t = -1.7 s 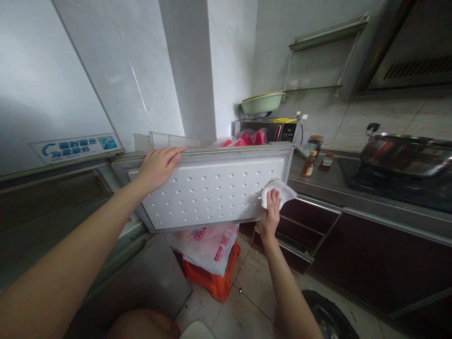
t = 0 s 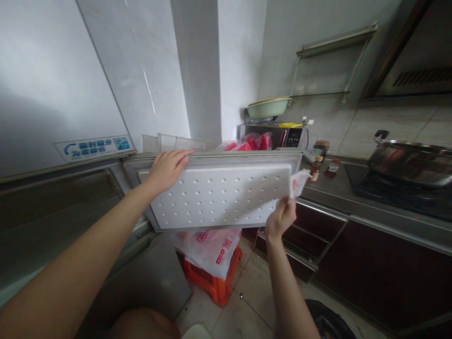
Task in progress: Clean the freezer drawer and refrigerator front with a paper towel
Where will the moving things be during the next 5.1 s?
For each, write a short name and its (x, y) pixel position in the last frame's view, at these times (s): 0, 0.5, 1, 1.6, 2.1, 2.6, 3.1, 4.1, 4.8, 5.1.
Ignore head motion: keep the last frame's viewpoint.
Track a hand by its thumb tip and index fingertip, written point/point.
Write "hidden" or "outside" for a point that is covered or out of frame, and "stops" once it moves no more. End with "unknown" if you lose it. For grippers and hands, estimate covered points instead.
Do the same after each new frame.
white paper towel: (298, 184) (206, 191) (201, 198) (270, 194) (206, 196) (205, 212) (279, 206) (216, 226) (216, 223) (188, 227)
right hand: (285, 199)/(285, 187) (202, 208)/(196, 192) (204, 215)/(193, 208) (272, 210)/(269, 196) (203, 216)/(199, 199) (214, 226)/(203, 219) (273, 223)/(275, 208) (228, 238)/(219, 234) (219, 236)/(209, 230) (194, 239)/(184, 236)

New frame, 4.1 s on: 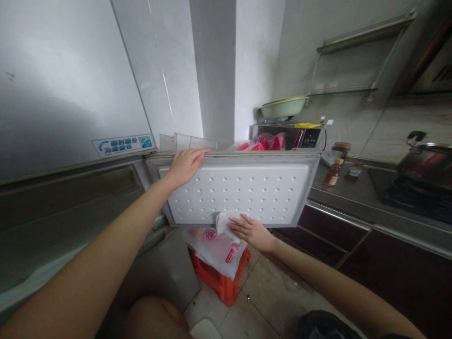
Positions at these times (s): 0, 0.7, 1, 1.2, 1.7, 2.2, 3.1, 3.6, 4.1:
white paper towel: (228, 225) (228, 221) (201, 223) (198, 221) (214, 222) (284, 224) (288, 229) (285, 229) (255, 234)
right hand: (240, 238)/(230, 232) (231, 235)/(221, 228) (206, 236)/(197, 232) (202, 235)/(195, 232) (220, 239)/(217, 235) (289, 239)/(276, 236) (285, 232)/(285, 226) (281, 231)/(279, 225) (260, 239)/(260, 231)

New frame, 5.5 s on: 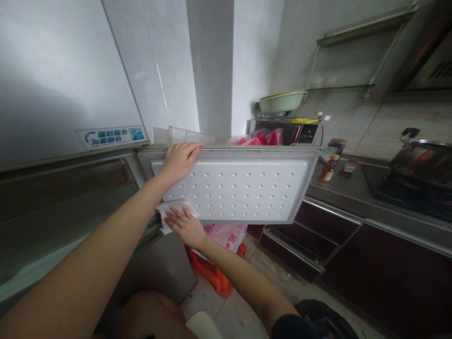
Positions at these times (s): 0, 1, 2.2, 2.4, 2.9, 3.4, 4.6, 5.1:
white paper towel: (173, 214) (267, 213) (188, 205) (176, 206) (253, 199) (344, 180) (307, 167) (283, 206)
right hand: (174, 228)/(165, 220) (272, 227)/(263, 218) (186, 220)/(177, 210) (176, 222)/(170, 217) (262, 213)/(251, 204) (347, 187)/(340, 180) (296, 179)/(299, 159) (275, 215)/(275, 200)

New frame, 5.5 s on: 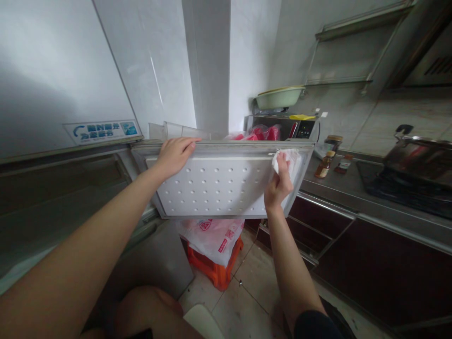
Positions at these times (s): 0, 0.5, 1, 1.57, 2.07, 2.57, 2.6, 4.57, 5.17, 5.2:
white paper towel: (285, 163) (274, 189) (259, 167) (260, 170) (365, 163) (217, 158) (210, 160) hidden (144, 184) (150, 182)
left hand: (193, 144)/(200, 141) (194, 144)/(200, 141) (193, 143)/(200, 141) (191, 142)/(196, 141) (164, 143)/(171, 143) (153, 137)/(160, 143) (153, 135)/(160, 142) (159, 131)/(159, 142) stops
right hand: (278, 173)/(277, 155) (268, 201)/(263, 189) (252, 183)/(245, 171) (260, 185)/(252, 174) (349, 184)/(357, 166) (215, 177)/(206, 159) (207, 177)/(196, 161) unknown

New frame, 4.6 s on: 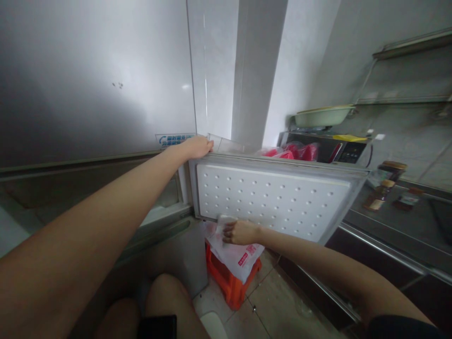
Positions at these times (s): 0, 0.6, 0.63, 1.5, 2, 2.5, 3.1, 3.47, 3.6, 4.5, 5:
white paper towel: hidden (194, 185) (198, 184) (208, 177) (220, 210) (225, 197) (241, 177) (247, 223) (247, 214) (267, 213) outside
left hand: (212, 143)/(208, 151) (212, 143)/(210, 153) (212, 143)/(210, 153) (212, 143)/(209, 152) (211, 143)/(209, 153) (212, 143)/(209, 152) (210, 145)/(209, 152) (213, 152)/(210, 153) (213, 153)/(210, 153) (212, 150)/(209, 154) (205, 153)/(211, 152)

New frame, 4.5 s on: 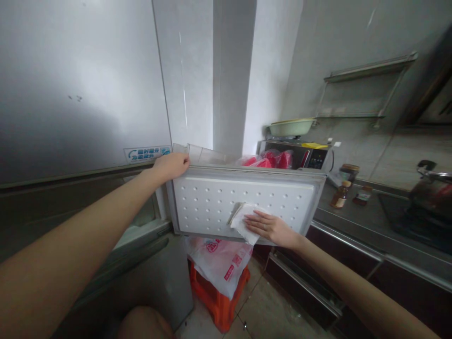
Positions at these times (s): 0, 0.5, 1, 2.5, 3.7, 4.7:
white paper towel: (246, 221) (398, 171) (251, 171) (277, 176) (432, 197) (84, 313)
freezer door with dimpled white liner: (242, 206) (240, 206) (241, 207) (240, 204) (238, 226) hidden
left hand: (188, 162)/(186, 166) (181, 165)/(188, 164) (172, 170)/(185, 163) (194, 168)/(200, 164) (191, 172)/(194, 169) unknown
right hand: (257, 233)/(244, 228) (373, 188)/(362, 183) (250, 188)/(241, 174) (272, 193)/(266, 178) (427, 211)/(437, 212) outside/(104, 311)

